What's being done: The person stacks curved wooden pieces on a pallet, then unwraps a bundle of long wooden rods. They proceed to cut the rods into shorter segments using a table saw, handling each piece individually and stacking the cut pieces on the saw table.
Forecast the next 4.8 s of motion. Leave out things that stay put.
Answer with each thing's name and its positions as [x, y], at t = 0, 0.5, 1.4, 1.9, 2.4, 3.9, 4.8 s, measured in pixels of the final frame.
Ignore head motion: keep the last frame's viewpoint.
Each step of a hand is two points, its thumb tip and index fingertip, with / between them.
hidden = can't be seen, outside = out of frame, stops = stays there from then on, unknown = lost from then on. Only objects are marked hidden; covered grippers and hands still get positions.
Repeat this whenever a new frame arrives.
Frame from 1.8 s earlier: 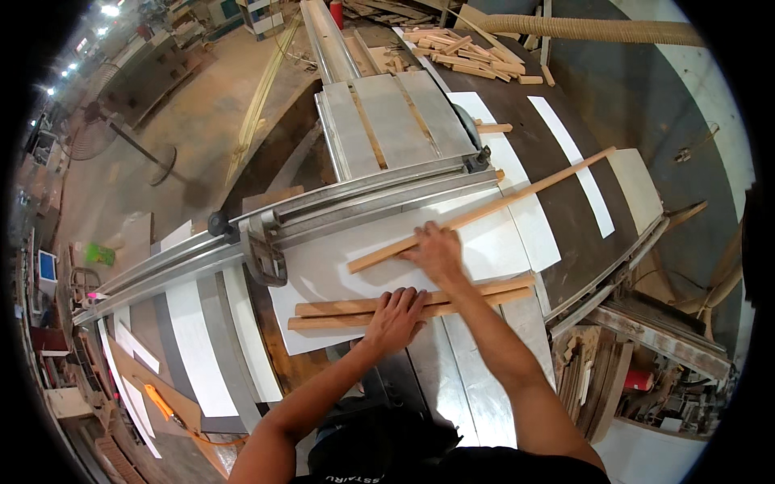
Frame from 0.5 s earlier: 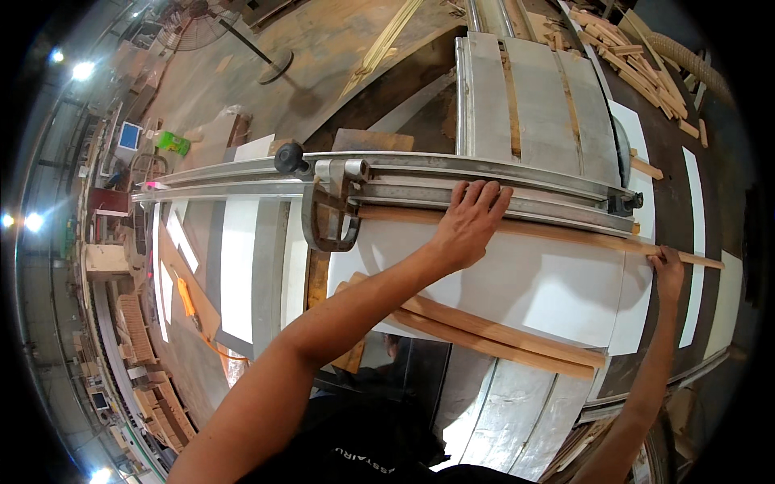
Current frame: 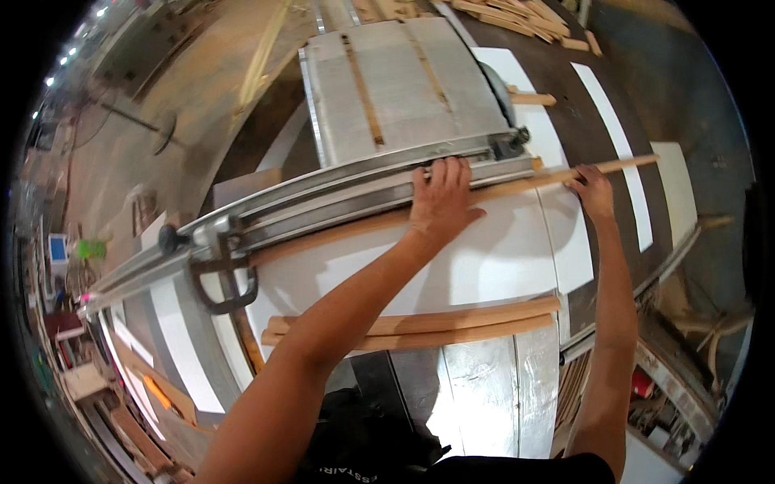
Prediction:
wooden rod: [466, 197] [473, 194] [474, 193] [404, 214] [405, 213] [400, 303] [409, 301]
wooden rod: hidden hidden hidden [596, 170] [608, 194] [451, 233] [445, 215]
sliding saw table with fence: [406, 173] [410, 167] [411, 160] [410, 161] [413, 156] [393, 175] [393, 175]
left hand: [481, 212]/[460, 160] [470, 206]/[456, 161] [468, 206]/[452, 161] [466, 204]/[451, 160] [467, 202]/[454, 157] [421, 339]/[423, 302] [379, 249]/[372, 219]
right hand: [570, 183]/[579, 168] [574, 181]/[581, 164] [571, 179]/[579, 162] [572, 182]/[579, 167] [582, 210]/[590, 190] [362, 251]/[375, 232] [478, 199]/[496, 197]

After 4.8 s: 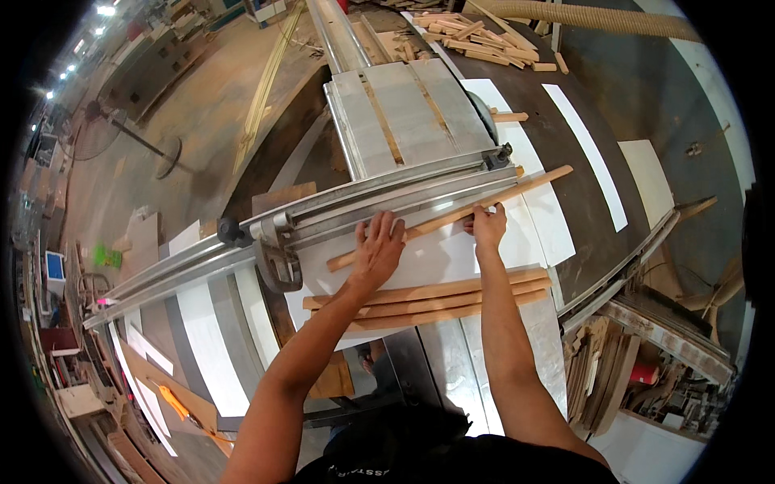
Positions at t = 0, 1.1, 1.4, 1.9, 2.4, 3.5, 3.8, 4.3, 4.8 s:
wooden rod: [453, 217] [429, 211] [437, 208] [437, 201] [438, 200] [410, 205] [405, 207] [403, 213] [437, 251]
left hand: [402, 246]/[397, 220] [408, 225]/[388, 189] [406, 225]/[388, 187] [395, 221]/[376, 184] [397, 221]/[375, 185] [399, 214]/[384, 186] [397, 217]/[380, 186] [390, 211]/[380, 185] [442, 295]/[430, 251]
right hand: [477, 203]/[491, 202] [459, 197]/[470, 198] [478, 193]/[485, 196] [467, 188]/[488, 190] [465, 189]/[487, 191] [468, 182]/[478, 187] [465, 184]/[476, 188] [467, 188]/[475, 188] [538, 268]/[537, 266]

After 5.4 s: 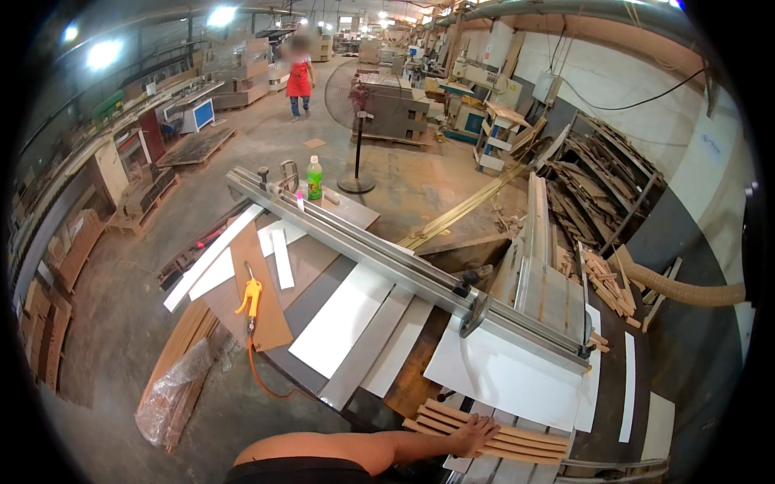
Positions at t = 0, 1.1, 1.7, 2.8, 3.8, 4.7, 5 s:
wooden rod: [496, 433] [486, 476] outside outside outside stops
wooden rod: [499, 427] [488, 468] outside outside stops
wooden rod: [493, 442] [481, 483] outside outside stops
wooden rod: [488, 450] outside outside outside stops
left hand: [480, 454]/[499, 425] outside/[489, 467] outside outside outside outside outside

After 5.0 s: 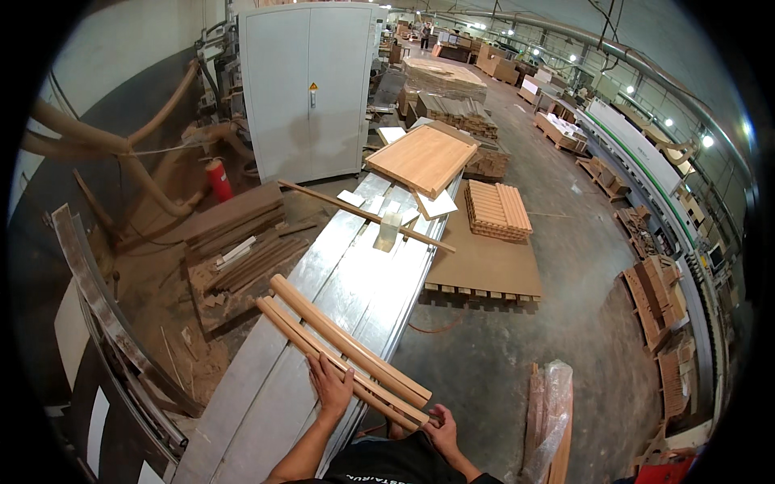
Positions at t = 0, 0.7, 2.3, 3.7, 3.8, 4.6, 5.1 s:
wooden rod: [341, 365] [362, 325] [376, 267] [359, 255] [411, 261] hidden hidden
wooden rod: [333, 369] [357, 331] [373, 272] [359, 249] [411, 258] hidden hidden
wooden rod: [345, 347] [366, 317] [379, 263] [358, 262] [406, 270] hidden hidden
wooden rod: [349, 341] [370, 310] [381, 259] [400, 271] [405, 275] hidden hidden
left hand: [351, 372]/[320, 353] [376, 326]/[345, 312] [391, 266]/[365, 256] [405, 266]/[388, 251] [433, 278]/[421, 259] [508, 384]/[499, 379] [531, 389]/[519, 388]
right hand: [423, 420]/[434, 404] [464, 347]/[444, 346] [451, 286]/[449, 286] [437, 451]/[435, 453] [430, 454]/[430, 455] [470, 479]/[464, 478] [506, 469]/[496, 472]

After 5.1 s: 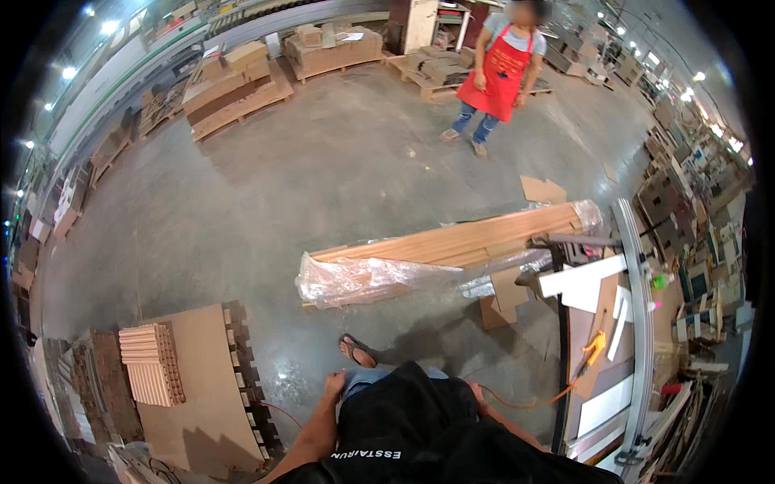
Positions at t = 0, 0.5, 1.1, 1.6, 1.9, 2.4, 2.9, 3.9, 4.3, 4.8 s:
long wooden rod: hidden hidden hidden [361, 251] [358, 251] [369, 244] [377, 234] [360, 256] [361, 265] [334, 237]
clear plastic wrap: [357, 280] [357, 280] [336, 280] [342, 290] [342, 288] [350, 273] stops
left hand: [345, 367]/[344, 375] [304, 314]/[300, 321] [315, 271]/[303, 272] [305, 269]/[300, 272] [303, 268]/[303, 270] [291, 263]/[274, 267] [269, 290]/[262, 290] [106, 343]/[106, 347] [185, 366]/[175, 362] [233, 362]/[226, 361]
right hand: [455, 385]/[458, 388] [430, 354]/[432, 358] [360, 260]/[366, 255] [341, 260]/[348, 253] [349, 257]/[355, 249] [352, 264]/[356, 253] [322, 269]/[326, 257] [383, 263]/[375, 269] [356, 268]/[354, 276] [309, 245]/[313, 249]

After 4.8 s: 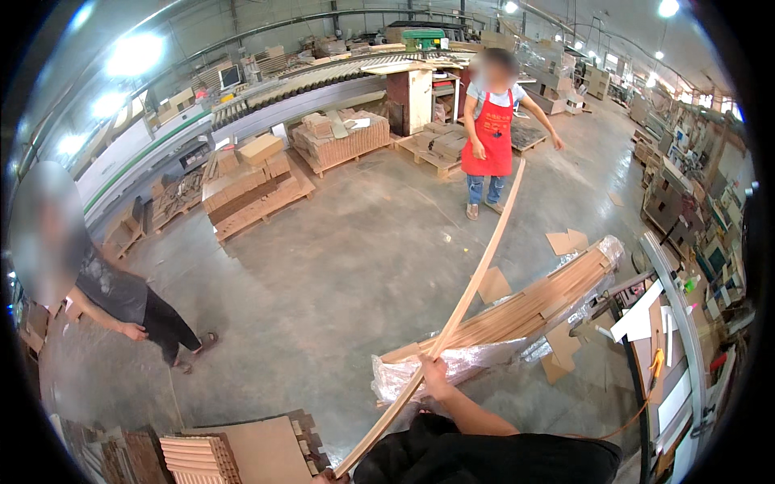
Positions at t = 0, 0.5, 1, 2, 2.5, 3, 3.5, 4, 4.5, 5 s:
long wooden rod: [441, 342] [424, 326] [495, 378] outside [616, 462] [650, 396] [655, 460] [662, 464] [671, 450] [675, 451]
left hand: [347, 475]/[335, 475] [342, 460]/[330, 465] outside/[344, 482] [525, 473]/[529, 466] [598, 404]/[604, 404] [647, 375]/[645, 378] [656, 421]/[660, 414] [657, 420]/[658, 413] [689, 440]/[695, 420] unknown
right hand: [419, 355]/[422, 358] [408, 337]/[412, 339] [454, 408]/[455, 409] outside unknown

